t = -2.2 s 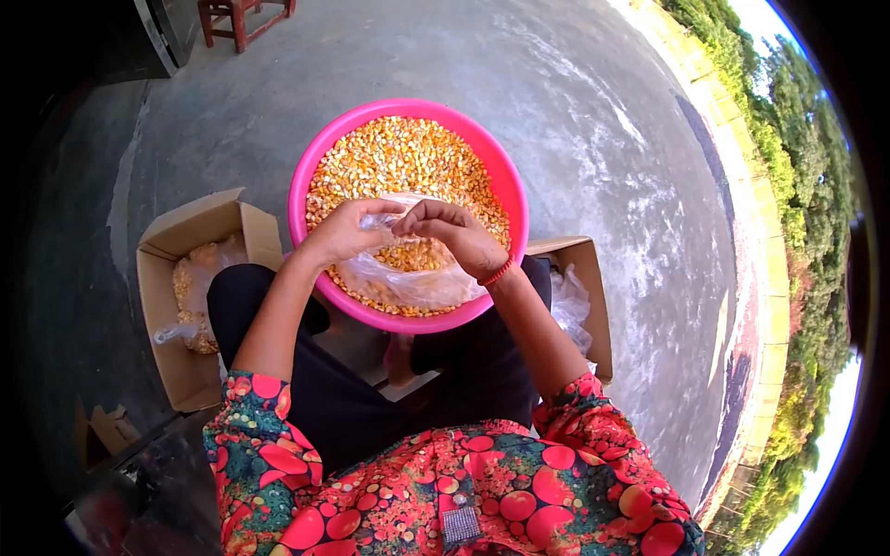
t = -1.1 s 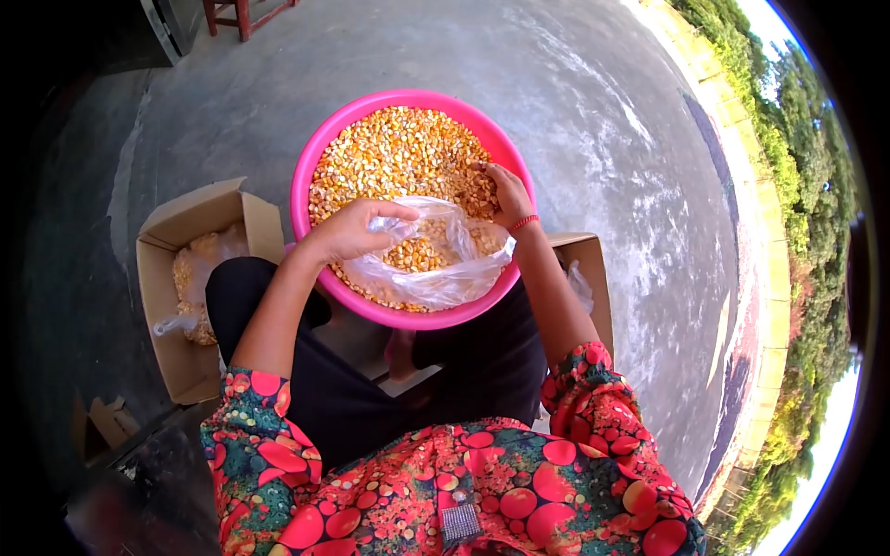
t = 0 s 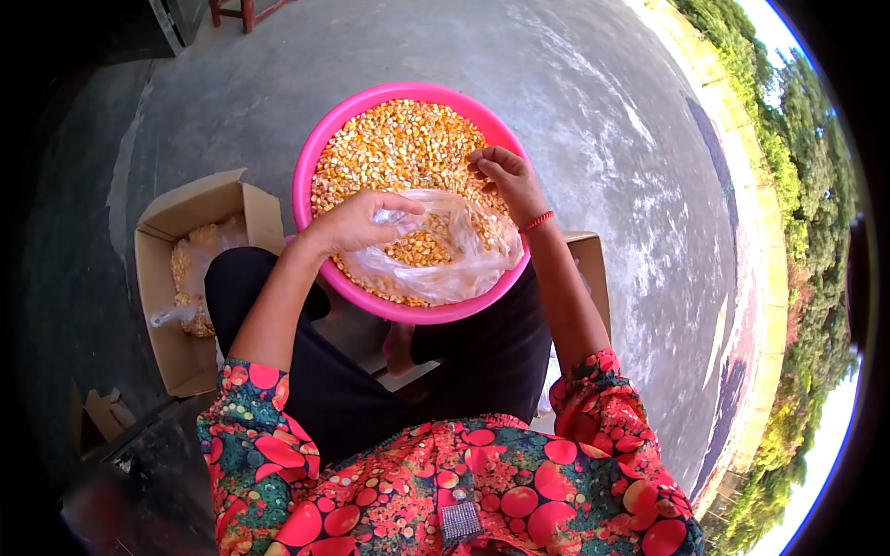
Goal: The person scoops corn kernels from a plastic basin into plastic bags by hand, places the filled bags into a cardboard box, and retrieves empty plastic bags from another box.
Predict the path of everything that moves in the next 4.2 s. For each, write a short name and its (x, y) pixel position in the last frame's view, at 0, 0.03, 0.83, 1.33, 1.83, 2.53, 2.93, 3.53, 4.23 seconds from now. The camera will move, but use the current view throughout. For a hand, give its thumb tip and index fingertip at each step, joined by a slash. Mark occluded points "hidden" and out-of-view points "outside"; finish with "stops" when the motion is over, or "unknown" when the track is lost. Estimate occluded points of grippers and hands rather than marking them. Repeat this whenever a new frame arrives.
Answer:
left hand: (397, 234)/(421, 212) (397, 236)/(421, 214) (406, 231)/(420, 214) (403, 228)/(415, 212) (402, 219)/(409, 207) stops
right hand: (478, 163)/(469, 163) (481, 160)/(472, 159) (468, 175)/(459, 177) (481, 170)/(469, 171) (452, 154)/(442, 166) (469, 180)/(469, 163) (461, 189)/(465, 189) (489, 138)/(479, 148) (472, 161)/(471, 153)

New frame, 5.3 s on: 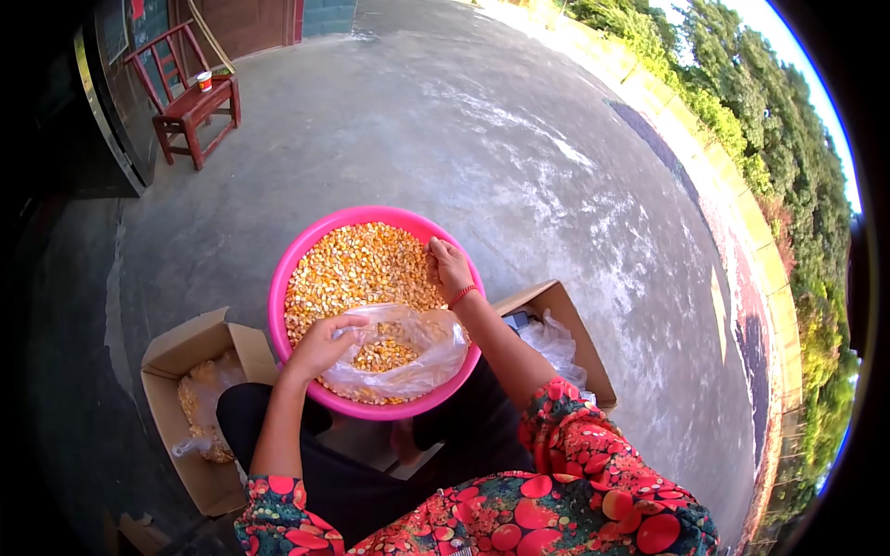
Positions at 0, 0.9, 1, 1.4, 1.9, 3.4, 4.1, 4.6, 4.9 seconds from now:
clear plastic bag: (395, 352) (390, 352) (393, 352) (390, 353) (382, 345) (374, 331) (380, 365) (380, 354) (373, 356)
left hand: (357, 336)/(367, 325) (358, 336)/(366, 326) (359, 338)/(367, 325) (355, 336)/(365, 325) (341, 328)/(352, 298) (325, 335)/(339, 290) (350, 342)/(364, 324) (350, 322)/(360, 308) (348, 322)/(361, 308)
right hand: (434, 237)/(428, 251) (382, 280)/(381, 290) (399, 268)/(396, 264) (403, 291)/(405, 287) (409, 267)/(409, 277) (430, 267)/(425, 264) (398, 340)/(397, 341) (380, 266)/(363, 249) (376, 286)/(375, 278)

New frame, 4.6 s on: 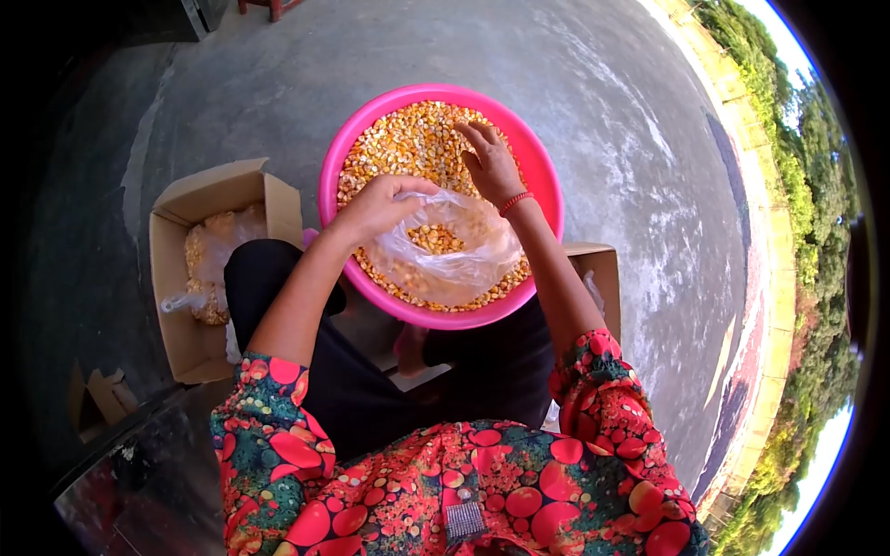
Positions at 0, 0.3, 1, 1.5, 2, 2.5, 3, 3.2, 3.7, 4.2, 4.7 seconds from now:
clear plastic bag: (442, 250) (434, 250) (439, 255) (436, 256) (437, 252) (438, 252) (437, 252) (443, 251) (436, 229) (428, 220) (427, 220)
left hand: (422, 202)/(436, 191) (420, 201)/(438, 191) (424, 210)/(438, 205) (414, 207)/(431, 202) (417, 213)/(429, 206) (416, 215)/(429, 208) (422, 210)/(432, 202) (416, 212)/(425, 207) (390, 185)/(404, 179) (366, 184)/(378, 180) (371, 189)/(377, 176)
right hand: (469, 156)/(458, 131) (455, 176)/(457, 167) (485, 163)/(471, 166) (447, 210)/(436, 209) (469, 182)/(467, 167) (491, 169)/(490, 180) (490, 160)/(477, 171) (430, 198)/(423, 207) (516, 213)/(521, 190) (529, 226)/(534, 198) (531, 215)/(532, 202)

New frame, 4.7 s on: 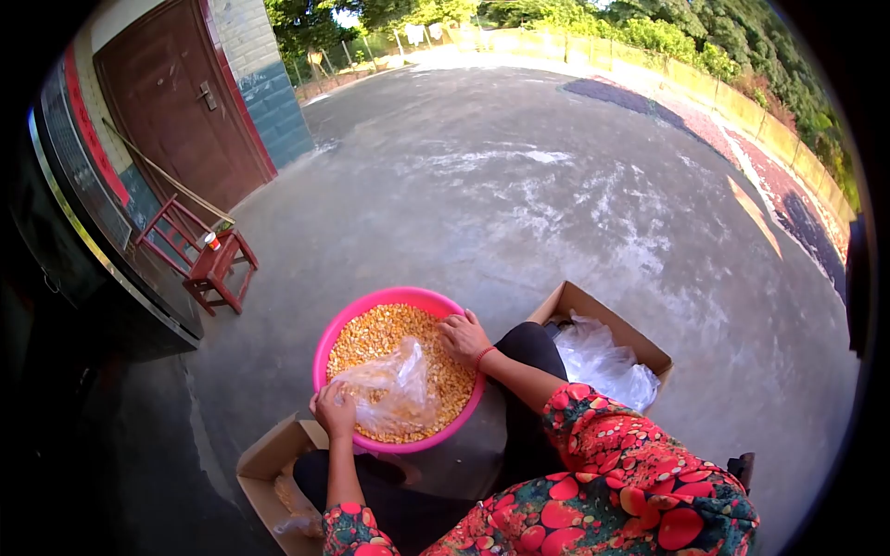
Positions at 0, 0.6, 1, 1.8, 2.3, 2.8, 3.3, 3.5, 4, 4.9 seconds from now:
left hand: (344, 394)/(342, 385) (352, 391)/(345, 380) (352, 384)/(353, 361) (350, 378)/(353, 376) (351, 372)/(353, 379) (352, 366)/(355, 372) stops
right hand: (442, 338)/(439, 328) (441, 335)/(439, 327) (440, 329)/(438, 323) (491, 305)/(486, 302) (475, 392)/(475, 384) (477, 401)/(478, 394) (479, 403)/(481, 397) (479, 404)/(482, 398) (481, 407)/(484, 401) (486, 411)/(490, 407)

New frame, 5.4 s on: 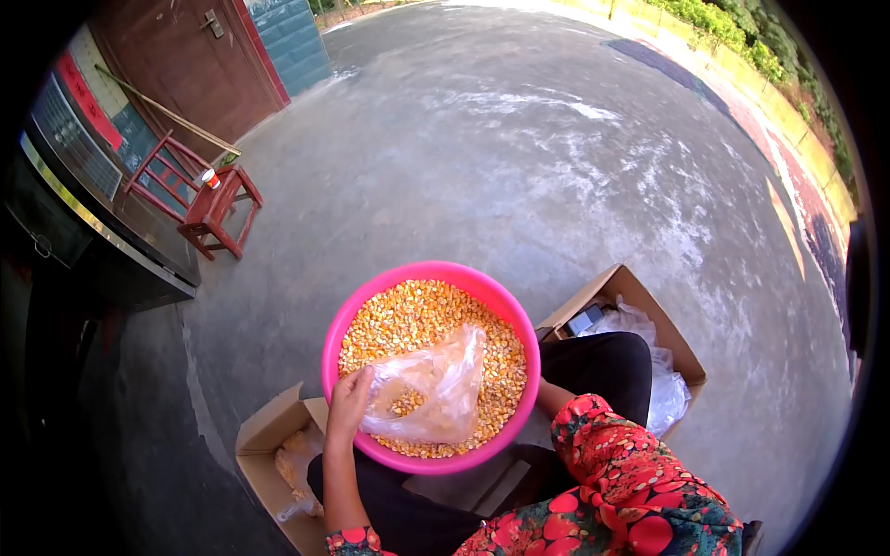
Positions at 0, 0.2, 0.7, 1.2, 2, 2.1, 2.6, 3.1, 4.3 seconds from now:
clear plastic bag: (426, 389) (424, 393) (437, 412) (428, 398) (425, 400) (425, 396) (438, 383) (439, 392) (438, 391)
left hand: (367, 367)/(379, 371) (371, 368)/(383, 373) (396, 385)/(409, 387) (384, 366)/(381, 346) (390, 374)/(395, 352) (389, 376)/(395, 356) (396, 384)/(409, 365) (399, 385)/(411, 370) (401, 385)/(413, 371)
right hand: (518, 400)/(522, 394) (509, 342)/(511, 337) (436, 338)/(419, 328) (430, 323)/(430, 326) (410, 355)/(408, 355) (417, 350)/(414, 346) (442, 317)/(436, 313) (434, 324)/(432, 327) (443, 313)/(439, 307)

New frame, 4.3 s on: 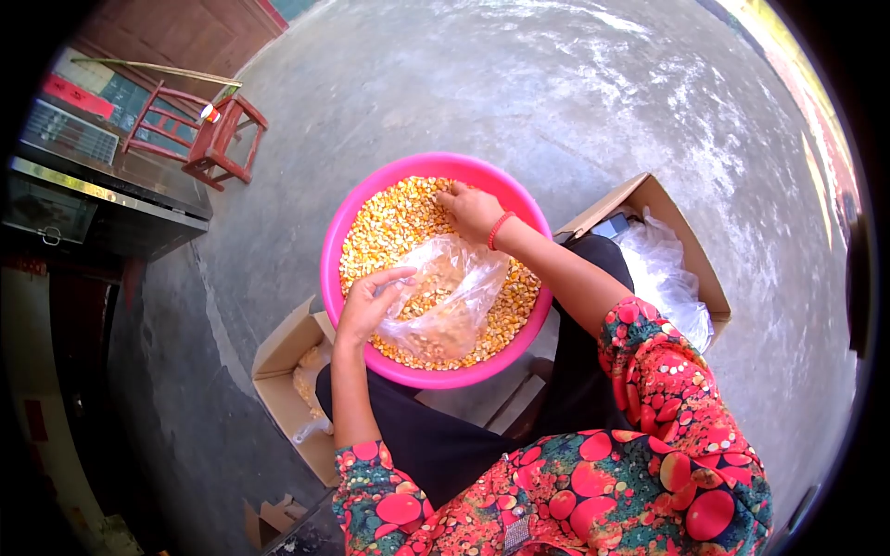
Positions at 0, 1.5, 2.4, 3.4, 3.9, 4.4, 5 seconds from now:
right hand: (448, 211)/(444, 204) (447, 233)/(450, 230) (412, 236)/(397, 250) (439, 236)/(436, 232) (423, 213)/(415, 217) (424, 229)/(421, 233) (429, 230)/(430, 236)

